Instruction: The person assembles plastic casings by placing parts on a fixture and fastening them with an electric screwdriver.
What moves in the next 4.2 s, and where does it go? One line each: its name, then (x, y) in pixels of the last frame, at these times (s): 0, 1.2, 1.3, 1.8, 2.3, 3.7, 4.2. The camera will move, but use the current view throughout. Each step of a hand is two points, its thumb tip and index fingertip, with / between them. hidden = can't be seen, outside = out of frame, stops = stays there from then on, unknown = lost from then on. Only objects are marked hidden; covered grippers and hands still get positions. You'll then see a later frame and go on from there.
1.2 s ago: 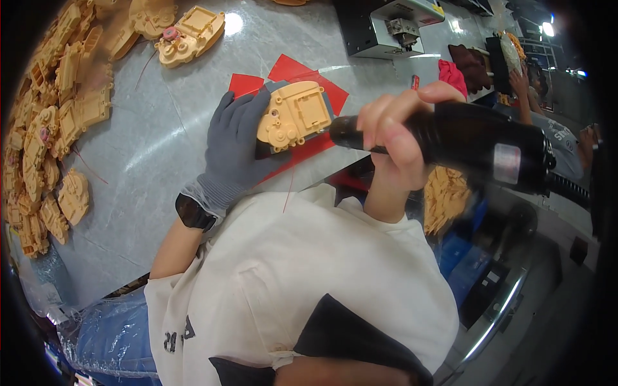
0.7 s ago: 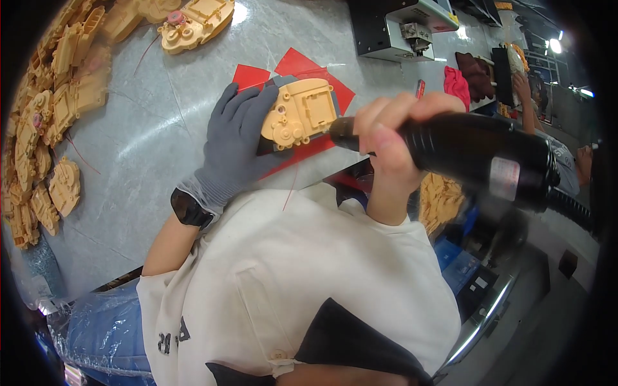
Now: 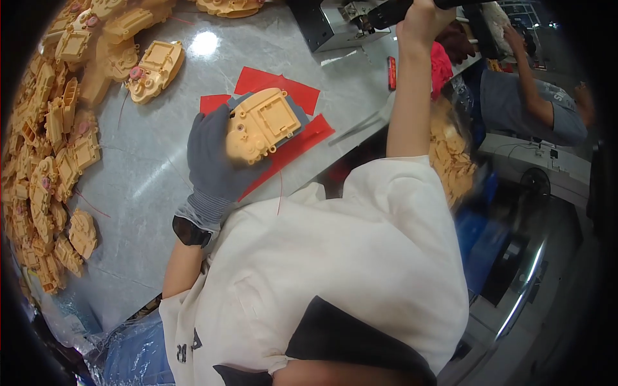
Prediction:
black electric screwdriver: (410, 8) (410, 118) (396, 120) (339, 158) (358, 145) (313, 31) (280, 25)
tan plastic casing: (263, 125) (241, 144) (241, 144) (240, 134) (252, 124) (239, 136) (237, 135)
left hand: (262, 159)/(228, 109) (316, 200)/(322, 170) (277, 213)/(270, 186) (259, 163)/(240, 113) (269, 160)/(244, 108) (269, 161)/(231, 117) (273, 159)/(232, 109)
right hand: outside (375, 122)/(402, 26) (352, 133)/(370, 38) (265, 171)/(291, 123) (293, 163)/(313, 113) (230, 77)/(251, 15) (227, 72)/(232, 24)

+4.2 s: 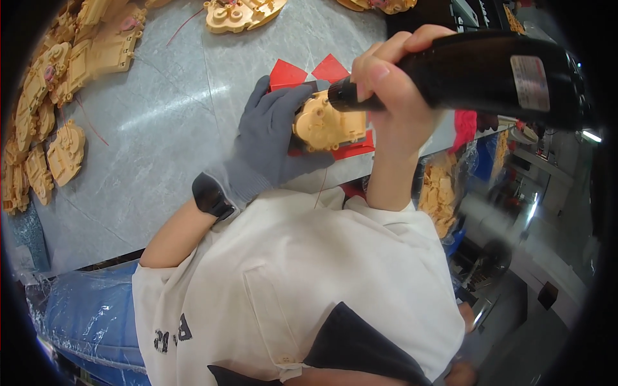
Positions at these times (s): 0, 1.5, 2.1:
black electric screwdriver: (454, 73) (477, 166) (475, 174)
tan plastic casing: hidden (245, 122) (341, 129)
left hand: (322, 154)/(311, 89) (240, 138)/(249, 73) (323, 148)/(355, 99)
right hand: (376, 67)/(412, 35) (492, 165)/(504, 150) (487, 171)/(501, 157)

